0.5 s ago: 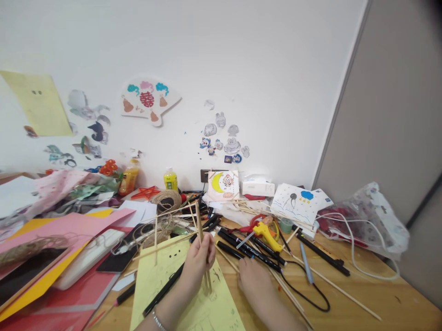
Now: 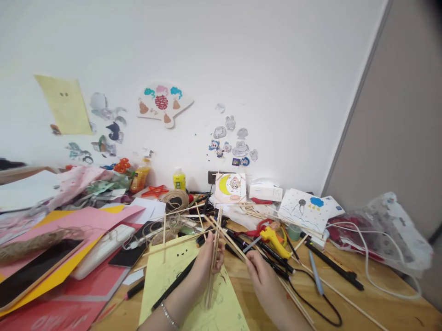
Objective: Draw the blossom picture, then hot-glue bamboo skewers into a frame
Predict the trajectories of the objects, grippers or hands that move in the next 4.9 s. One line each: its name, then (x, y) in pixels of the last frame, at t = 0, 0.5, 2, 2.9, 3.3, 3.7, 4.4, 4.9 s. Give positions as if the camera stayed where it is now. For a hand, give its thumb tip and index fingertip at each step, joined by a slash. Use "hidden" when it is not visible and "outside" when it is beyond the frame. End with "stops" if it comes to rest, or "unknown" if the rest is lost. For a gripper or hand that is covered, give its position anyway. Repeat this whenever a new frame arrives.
bamboo skewer: (213, 257) (227, 242) (217, 251) (215, 253) (215, 253) (210, 258) (211, 279) (203, 269)
bamboo skewer: (235, 247) (227, 260) (235, 256) (264, 264) (245, 269) (233, 273) (221, 278) (232, 243)
left hand: (213, 229)/(222, 240) (228, 242)/(231, 253) (228, 245)/(227, 255) (225, 241)/(223, 256) (224, 242)/(223, 256) (223, 237)/(222, 240) (217, 258)/(220, 243) (217, 241)/(217, 239)
right hand: (247, 259)/(245, 265) (229, 279)/(227, 285) (234, 281)/(237, 286) (241, 260)/(239, 259) (233, 256)/(232, 265) (222, 242)/(225, 239) (226, 270)/(219, 254) (239, 255)/(228, 248)

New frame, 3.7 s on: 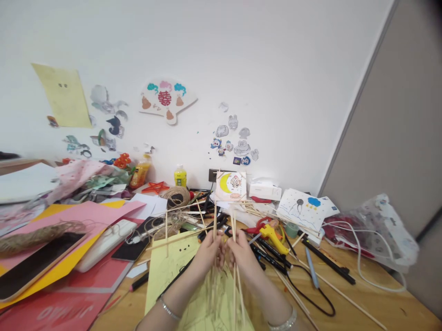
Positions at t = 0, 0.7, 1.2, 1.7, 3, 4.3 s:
yellow hot glue gun: (273, 237) (273, 237) (273, 237) (273, 237) (306, 218) (267, 237)
bamboo skewer: (213, 253) (213, 273) (205, 263) (204, 273) (202, 271) (207, 277)
bamboo skewer: (235, 267) (223, 273) (233, 240) (231, 239) (231, 229) (242, 248)
left hand: (226, 233)/(224, 236) (219, 254)/(222, 239) (219, 237)/(219, 235) (221, 229)/(218, 241) (209, 222)/(208, 237) (217, 227)/(219, 234)
right hand: (225, 238)/(228, 235) (227, 265)/(220, 250) (240, 251)/(230, 244) (236, 244)/(225, 240) (297, 229)/(294, 218) (253, 249)/(250, 239)

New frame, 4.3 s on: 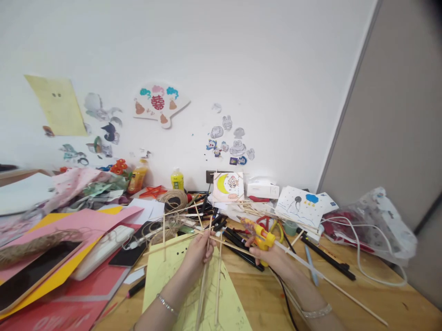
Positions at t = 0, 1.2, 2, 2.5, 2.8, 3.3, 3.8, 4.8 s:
yellow hot glue gun: (261, 236) (257, 243) hidden hidden hidden (255, 251) (245, 270) (262, 270)
bamboo skewer: (203, 280) (172, 282) (193, 313) (218, 295) (235, 292) (246, 283) (213, 313) (212, 290)
bamboo skewer: (238, 249) (211, 249) (225, 280) hidden hidden hidden hidden (231, 268)
yellow paper with pencil sketches: (190, 290) (190, 290) (190, 290) (190, 290) (196, 322) (196, 300) (196, 295) (199, 292)
left hand: (212, 229)/(215, 236) (188, 225)/(187, 237) (199, 265)/(200, 273) (213, 247)/(215, 255) (236, 308)/(230, 270) (261, 305)/(245, 274) outside/(216, 300) (210, 325)/(219, 275)
right hand: (249, 249)/(246, 239) (245, 253)/(241, 249) unknown

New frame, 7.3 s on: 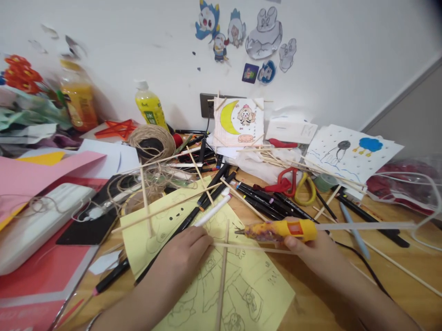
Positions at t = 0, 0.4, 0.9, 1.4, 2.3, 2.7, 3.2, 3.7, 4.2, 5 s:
yellow hot glue gun: (285, 231) (269, 230) (268, 235) (269, 236) (270, 232) (267, 223) (284, 217) stops
bamboo skewer: (256, 248) (253, 248) (250, 249) (249, 250) (253, 258) (259, 261) (255, 256) (249, 245) (246, 243) (246, 243)
left hand: (210, 244)/(214, 246) (210, 246)/(215, 246) (209, 248)/(217, 252) (209, 250)/(219, 254) (220, 263)/(224, 268) (222, 265)/(221, 282) (214, 249)/(220, 257) (208, 243)/(217, 242) (208, 241)/(215, 244) (210, 243)/(215, 245)
right hand: (277, 233)/(268, 230) (260, 236)/(262, 237) (259, 240)/(262, 239) (259, 241)/(262, 240) (259, 235)/(270, 241) (275, 222)/(266, 213) (271, 259)/(260, 251) (262, 244)/(255, 250) (259, 244)/(252, 249) (259, 243)/(251, 248)

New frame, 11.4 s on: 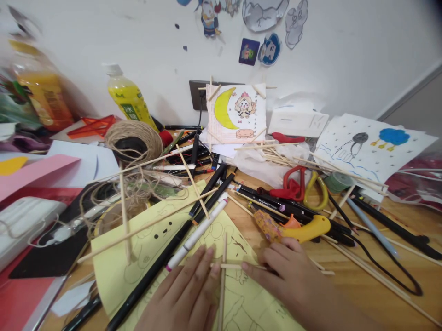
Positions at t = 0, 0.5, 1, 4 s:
left hand: (210, 300)/(219, 268) (211, 301)/(220, 261) (209, 299)/(224, 262) (232, 324)/(236, 268)
right hand: (258, 271)/(243, 267) (256, 271)/(242, 265) (269, 275)/(253, 272) (310, 251)/(292, 240)

